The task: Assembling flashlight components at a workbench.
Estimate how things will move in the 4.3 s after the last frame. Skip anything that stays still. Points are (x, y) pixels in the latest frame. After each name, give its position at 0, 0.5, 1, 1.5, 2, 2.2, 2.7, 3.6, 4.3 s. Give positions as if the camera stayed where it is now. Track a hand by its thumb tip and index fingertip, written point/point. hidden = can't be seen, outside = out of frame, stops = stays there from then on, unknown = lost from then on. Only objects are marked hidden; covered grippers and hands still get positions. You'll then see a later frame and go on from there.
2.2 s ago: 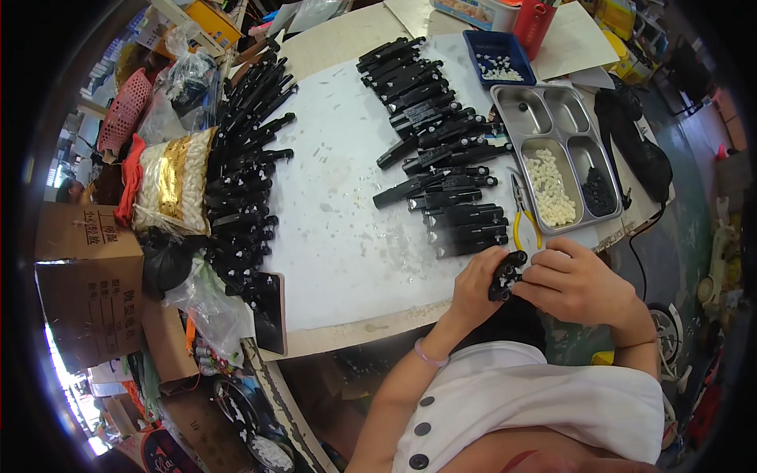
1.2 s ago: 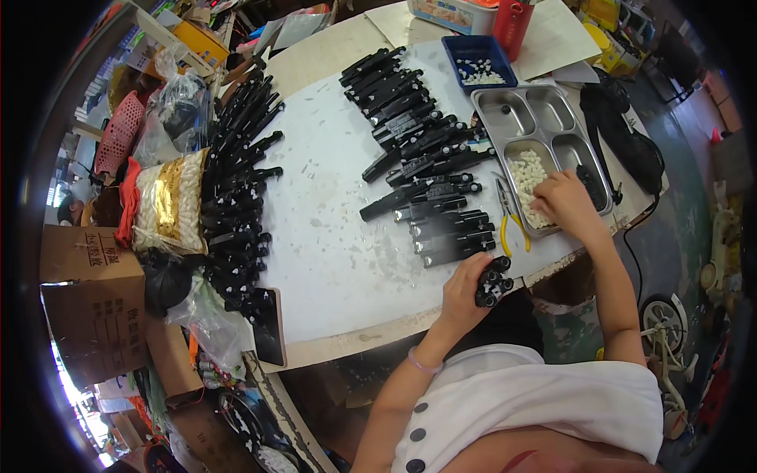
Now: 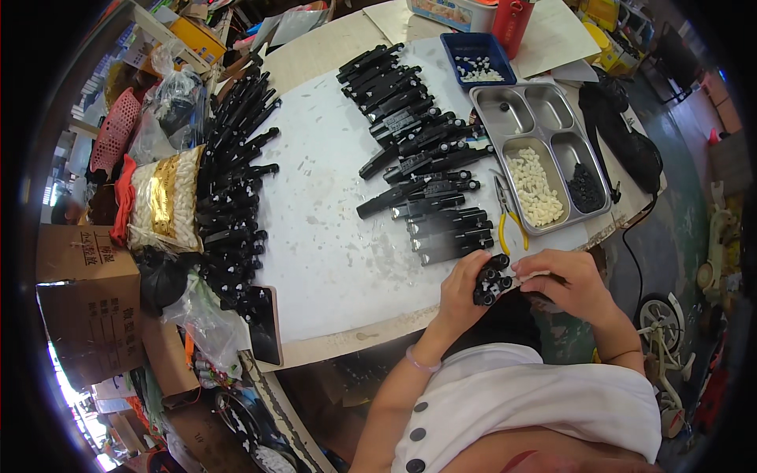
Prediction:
right hand: (525, 286)/(523, 274) (510, 292)/(507, 281) (524, 293)/(520, 283) (520, 304)/(525, 299) (518, 250)/(520, 240) (525, 193)/(525, 184) (536, 200)/(537, 189) (523, 274)/(523, 267) unknown

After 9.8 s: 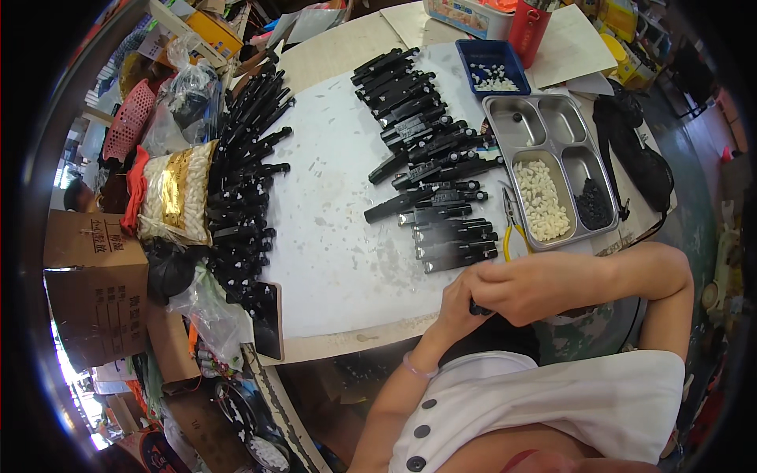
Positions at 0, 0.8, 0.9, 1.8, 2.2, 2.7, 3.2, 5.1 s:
bundle of black flashlight bodies: (478, 304) (484, 292) (487, 290) (488, 288) (489, 289) (485, 289) (488, 271) hidden
left hand: (500, 301)/(489, 272) (498, 294)/(481, 275) (501, 292)/(484, 276) (503, 295)/(484, 275) (501, 296)/(485, 275) (498, 294)/(483, 274) (492, 286)/(484, 268) (226, 209)/(222, 177)
right hand: (513, 293)/(515, 287) (526, 213)/(530, 208) (540, 198)/(544, 195) (489, 319)/(494, 309) (500, 314)/(491, 310) (507, 310)/(502, 305) (499, 310)/(500, 298) (617, 453)/(620, 463)

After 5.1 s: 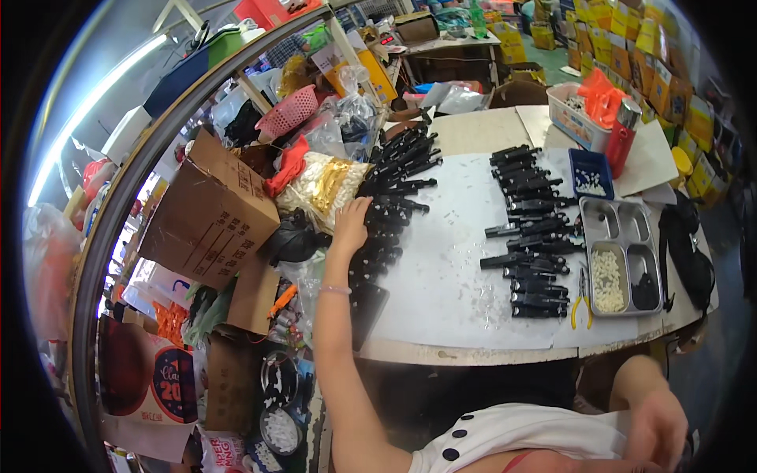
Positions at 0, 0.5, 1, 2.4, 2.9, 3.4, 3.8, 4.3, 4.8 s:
bundle of black flashlight bodies: hidden hidden hidden (498, 320) (481, 328) (472, 332) (516, 352) (520, 350) (527, 350)
left hand: (359, 223)/(366, 198) (368, 243)/(382, 214) (379, 238)/(383, 217) (514, 336)/(487, 298) (493, 329)/(471, 309) (493, 335)/(478, 313) (528, 353)/(526, 329) (532, 351)/(529, 327) (539, 352)/(535, 327)
right hand: outside (550, 350)/(534, 344) (499, 350)/(502, 344) (503, 333)/(508, 293) (486, 348)/(502, 306) (639, 289)/(642, 284) (626, 286)/(629, 282) (623, 286)/(625, 283) (633, 279)/(636, 276)

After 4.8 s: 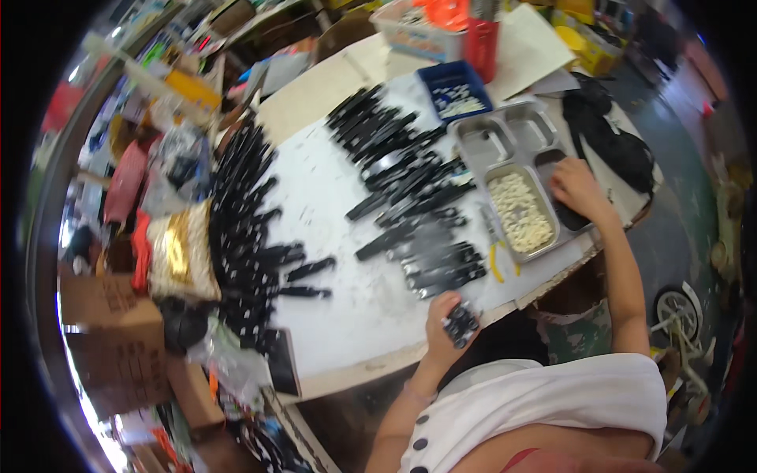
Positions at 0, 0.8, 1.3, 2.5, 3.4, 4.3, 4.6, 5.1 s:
right hand: (557, 191)/(559, 186) (483, 314)/(473, 303) (485, 302)/(469, 307) (558, 200)/(561, 198) (557, 186)/(559, 182) (489, 321)/(480, 308) (493, 326)/(483, 312) (501, 318)/(484, 321)

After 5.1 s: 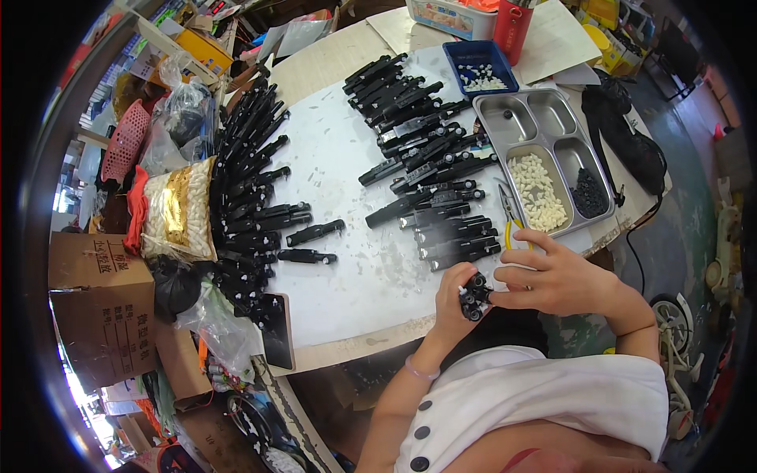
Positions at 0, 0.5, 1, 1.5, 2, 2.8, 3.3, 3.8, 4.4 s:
right hand: (518, 296)/(501, 298) (516, 295)/(498, 299) (579, 186)/(581, 180) (571, 185)/(575, 181) (570, 185)/(573, 179) (564, 186)/(568, 181) (492, 303)/(484, 289) (501, 293)/(486, 290) (562, 170)/(557, 157)

